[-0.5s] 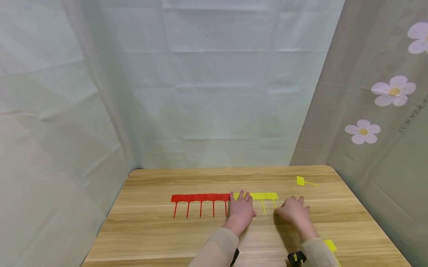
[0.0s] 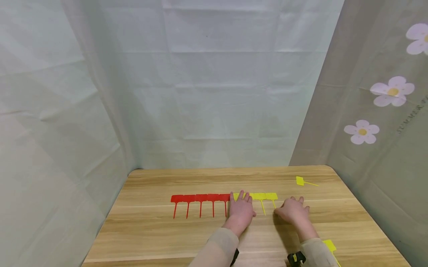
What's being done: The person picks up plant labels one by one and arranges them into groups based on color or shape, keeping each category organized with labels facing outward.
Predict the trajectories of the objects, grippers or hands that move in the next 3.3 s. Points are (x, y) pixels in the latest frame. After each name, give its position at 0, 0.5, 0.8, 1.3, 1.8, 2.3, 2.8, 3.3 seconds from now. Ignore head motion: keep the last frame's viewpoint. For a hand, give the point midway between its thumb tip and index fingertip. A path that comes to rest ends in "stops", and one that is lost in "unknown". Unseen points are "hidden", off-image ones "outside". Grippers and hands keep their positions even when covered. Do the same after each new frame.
right hand: (274, 214) (273, 214) (273, 214) (273, 214) (273, 214) (271, 214) (273, 212) (284, 212)

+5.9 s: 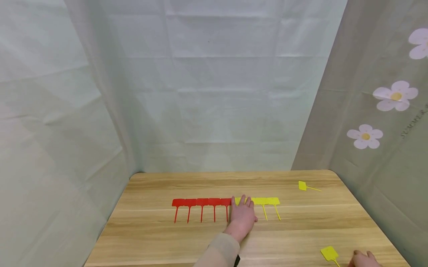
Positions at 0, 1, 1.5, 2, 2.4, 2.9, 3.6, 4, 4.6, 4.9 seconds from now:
yellow plant label: (330, 255) (320, 243) (316, 238) (318, 236) (304, 219) (291, 205) (287, 203) stops
left hand: (249, 211) (248, 211) (248, 210) (249, 209) (253, 209) (260, 208) (262, 210) unknown

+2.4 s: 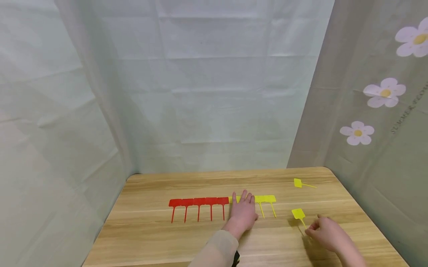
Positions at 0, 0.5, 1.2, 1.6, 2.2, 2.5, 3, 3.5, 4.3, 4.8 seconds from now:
yellow plant label: (299, 215) (286, 202) (282, 200) stops
left hand: (249, 207) (257, 206) (258, 208) unknown
right hand: (301, 233) (288, 218) (285, 214) (285, 214) (283, 214) (281, 213) (281, 214) (299, 201) (306, 188) (307, 192)

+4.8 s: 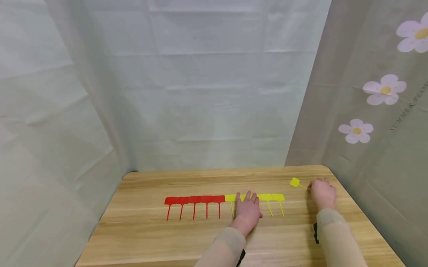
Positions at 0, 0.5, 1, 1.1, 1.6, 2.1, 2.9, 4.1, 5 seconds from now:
yellow plant label: (296, 183) (296, 184) (296, 184) (296, 184) (295, 194) (295, 196) (295, 196) (290, 199) (291, 199)
right hand: (304, 191) (306, 186) (309, 186) (310, 187) (311, 197) (303, 204) (303, 204) (290, 212) (289, 208)

